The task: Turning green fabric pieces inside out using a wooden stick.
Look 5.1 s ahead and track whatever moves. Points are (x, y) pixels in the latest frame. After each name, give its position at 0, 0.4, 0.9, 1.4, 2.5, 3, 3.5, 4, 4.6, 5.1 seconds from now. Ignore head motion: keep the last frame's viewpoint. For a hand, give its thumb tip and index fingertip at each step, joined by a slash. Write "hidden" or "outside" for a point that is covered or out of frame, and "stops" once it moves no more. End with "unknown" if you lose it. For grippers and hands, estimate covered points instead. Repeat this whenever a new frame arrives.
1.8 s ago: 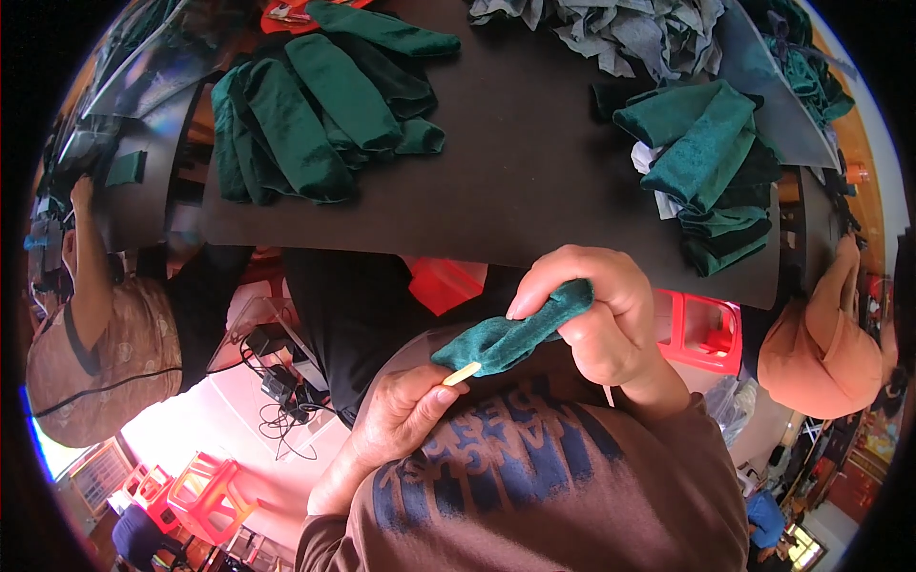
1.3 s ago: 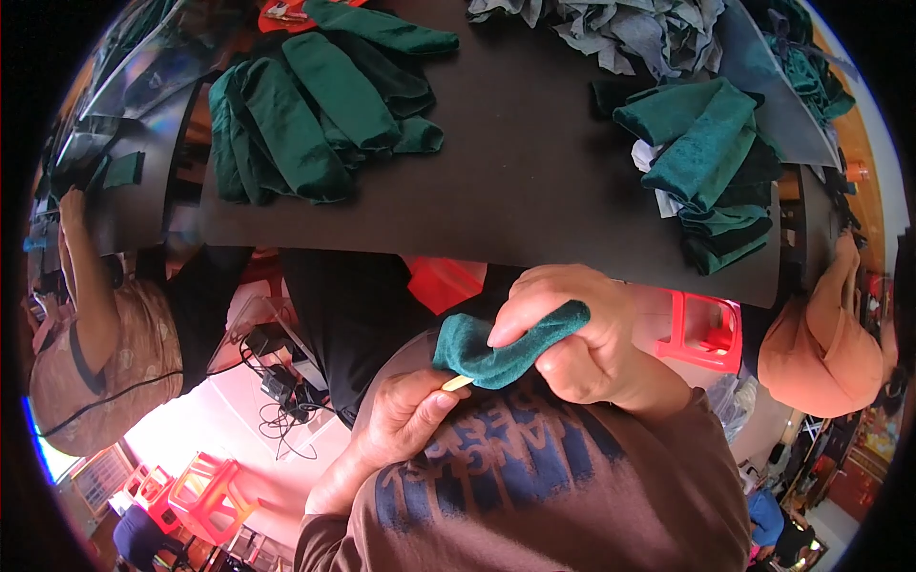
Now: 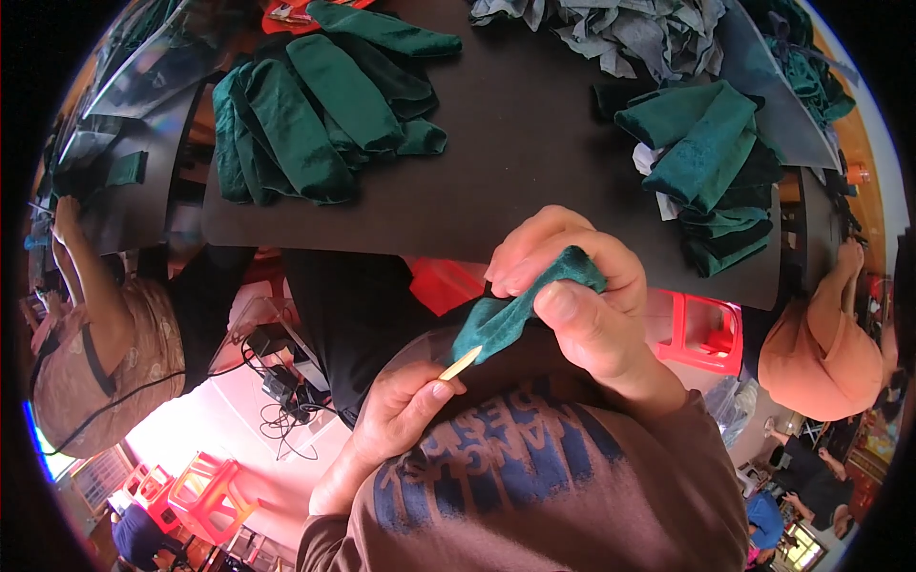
wooden stick: (462, 363) (462, 369) (462, 373) (503, 323) (469, 266) (448, 243) (420, 259) (343, 256) (328, 222) (384, 224)
green velvet fabric piece: (518, 307) (525, 302) (522, 311) (653, 242) hidden hidden hidden hidden hidden hidden
green velvet fabric piece: (296, 132) (296, 132) (296, 132) (296, 132) (296, 132) (296, 132) (296, 132) (296, 132) (275, 295) (285, 305)
left hand: (447, 387)/(458, 391) (454, 389)/(462, 391) (455, 392)/(464, 390) (452, 384)/(457, 387) (440, 348)/(442, 358) (421, 332)/(432, 336) (398, 341)/(412, 344) (353, 345)/(374, 348) (346, 326)/(369, 306) (403, 393)/(385, 357)
right hand: (533, 314)/(510, 288) (505, 334)/(493, 307) (473, 343)/(465, 321) (704, 171)/(678, 149) unknown

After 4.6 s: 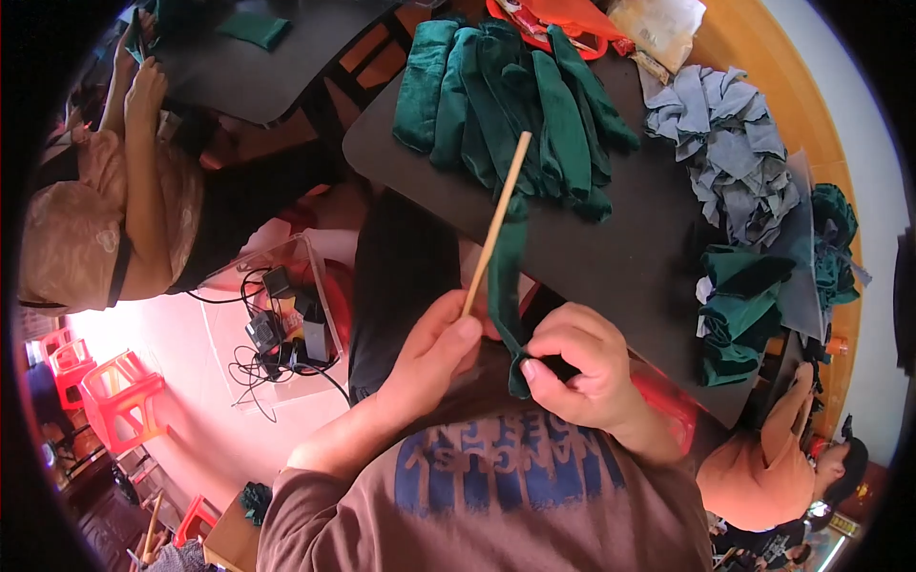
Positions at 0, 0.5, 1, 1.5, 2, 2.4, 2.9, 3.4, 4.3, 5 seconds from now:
wooden stick: (495, 226) (575, 264) (496, 230) (473, 217) (563, 251) (511, 237) (518, 238) (513, 230) (474, 226) (513, 231)
green velvet fabric piece: (505, 279) (535, 295) (528, 331) (514, 386) (573, 340) (569, 348) (556, 337) (541, 344) (530, 346) (555, 356)
left hand: (472, 323)/(490, 313) (531, 399)/(526, 365) (513, 392)/(504, 370) (473, 370)/(477, 349) (530, 398)/(530, 377) (519, 381)/(509, 373) (521, 377)/(514, 369) (496, 370)/(520, 329) (502, 367)/(507, 324) (510, 354)/(510, 317)
right hand: (535, 360)/(544, 351) (553, 366)/(565, 359) (555, 376)/(561, 363) (540, 407)/(534, 387) (583, 357)/(574, 346) (587, 358)/(584, 358) (566, 359)/(556, 340) (551, 377)/(540, 364) (550, 354)/(548, 350) (558, 370)/(523, 347)

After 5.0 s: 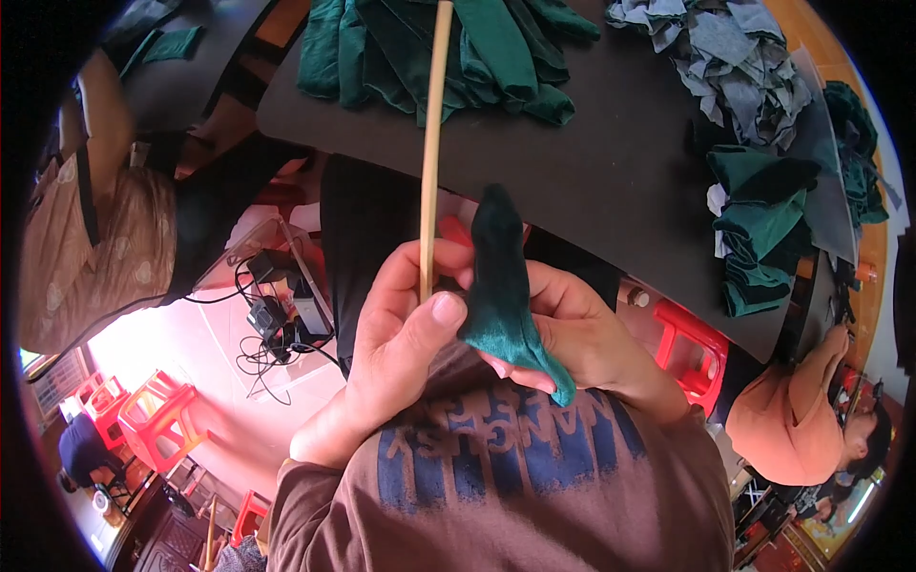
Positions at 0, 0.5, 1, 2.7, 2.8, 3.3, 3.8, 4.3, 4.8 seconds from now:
wooden stick: (432, 152) (348, 155) (359, 178) (482, 208) (492, 214) (496, 249) (472, 250) (435, 238) (485, 235)
green velvet fabric piece: (504, 300) (476, 288) (499, 263) (551, 298) (558, 308) (559, 315) (532, 330) (523, 317) (515, 302)
left hand: (449, 305)/(456, 256) (433, 299)/(421, 256) (462, 339)/(439, 298) (510, 343)/(505, 310) (513, 349)/(507, 314) (529, 376)/(512, 333) (491, 372)/(483, 341) (473, 358)/(466, 320) (475, 345)/(463, 323)
right hand: (515, 318)/(468, 292) (505, 361)/(487, 344) (515, 312)/(512, 309) (552, 350)/(547, 332) (556, 360)/(552, 340) (553, 368)/(552, 355) (528, 379)/(538, 374) (521, 370)/(533, 366) (503, 365)/(518, 361)

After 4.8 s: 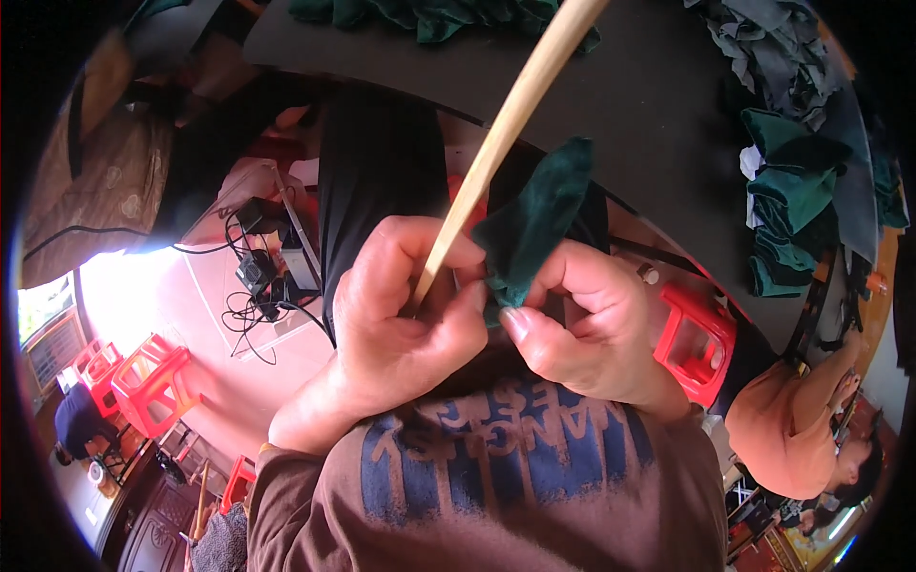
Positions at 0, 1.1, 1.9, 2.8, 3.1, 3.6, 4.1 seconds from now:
wooden stick: (494, 150) (516, 244) (523, 288) (512, 326) (518, 328) (518, 331) (506, 320)
green velvet fabric piece: (527, 236) (719, 140) (688, 219) (735, 302) (717, 314) (705, 309) (681, 272)
left hand: (473, 289)/(459, 256) (451, 313)/(468, 301) (494, 318)/(503, 301) (496, 345)/(504, 328) (500, 350)/(510, 332) (507, 354)/(519, 339) (499, 344)/(511, 336)
right hand: (507, 316)/(527, 312) (655, 239)/(688, 238) (619, 247)/(614, 209) (731, 404)/(710, 135) (685, 452)/(673, 207) (743, 387)/(592, 217) (733, 327)/(559, 213)

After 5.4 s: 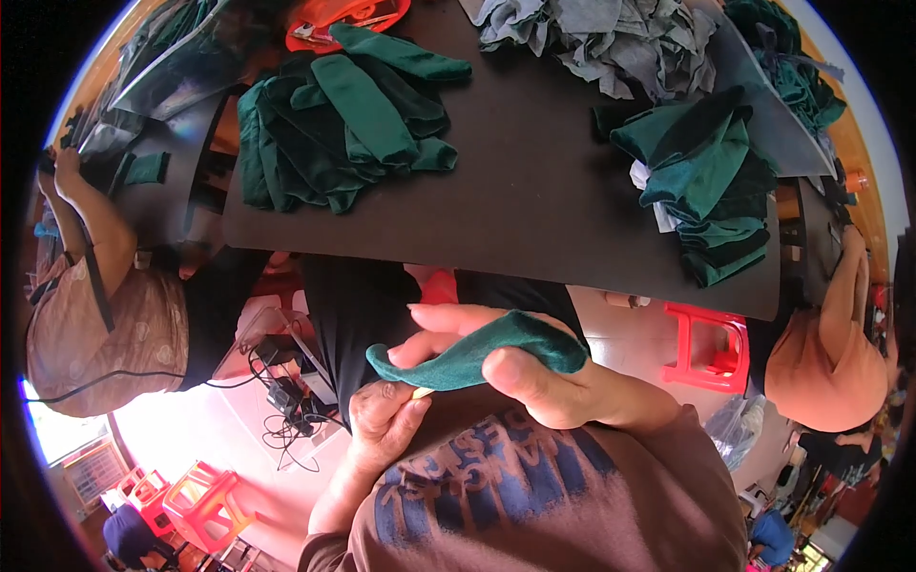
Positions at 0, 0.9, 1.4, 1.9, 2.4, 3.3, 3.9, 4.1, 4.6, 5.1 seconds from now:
wooden stick: (424, 392) (429, 382) (432, 376) (428, 388) (439, 376) (420, 342) (439, 359) (441, 362) (450, 369) (469, 353)
green velvet fabric piece: (479, 353) (492, 379) (482, 327) (475, 344) (471, 336) (419, 300) (474, 308) (478, 310) (500, 312) (513, 297)
left hand: (427, 399)/(425, 385) (439, 401)/(437, 388) (433, 384)/(428, 377) (433, 394)/(431, 379) (439, 390)/(441, 371) (414, 362)/(445, 356) (427, 372)/(426, 355) (428, 374)/(428, 359) (439, 384)/(442, 365) (451, 384)/(468, 378)
right hand: (496, 365)/(422, 308) (458, 419)/(393, 364) (513, 332)/(448, 282) (507, 357)/(446, 300) (508, 335)/(453, 292) (487, 397)/(448, 329) (479, 298)/(446, 296) (475, 314)/(447, 329) (524, 347)/(471, 285) (576, 285)/(507, 211)

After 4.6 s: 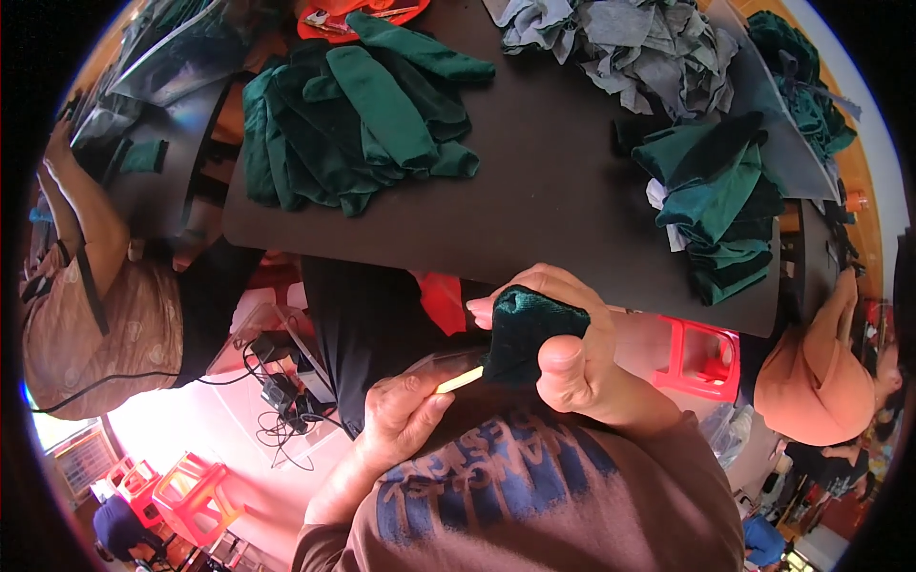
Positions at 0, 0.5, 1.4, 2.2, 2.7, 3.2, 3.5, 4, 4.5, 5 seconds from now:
wooden stick: (461, 380) (481, 366) (473, 369) (468, 371) (472, 387) (474, 395) (470, 405) (473, 397) (471, 397) (456, 391)
green velvet fabric piece: (527, 336) (540, 321) (549, 315) (545, 317) (534, 345) (545, 347) (539, 357) (564, 347) (534, 350) (529, 341)
left hand: (450, 396)/(452, 376) (462, 397)/(479, 390) (459, 401)/(477, 397) (459, 396)/(476, 392) (461, 408)/(472, 397) (451, 410)/(478, 426) (449, 412)/(475, 438) (450, 412)/(473, 430) (454, 412)/(480, 428) (446, 408)/(465, 417)
right hand: (556, 377)/(492, 303) (607, 317)/(534, 229) (602, 322)/(544, 228) (579, 332)/(542, 259) (553, 336)/(563, 321) (601, 339)/(565, 336) (577, 355)/(555, 356) (621, 336)/(583, 340) (552, 354)/(553, 359) (527, 352)/(560, 352)

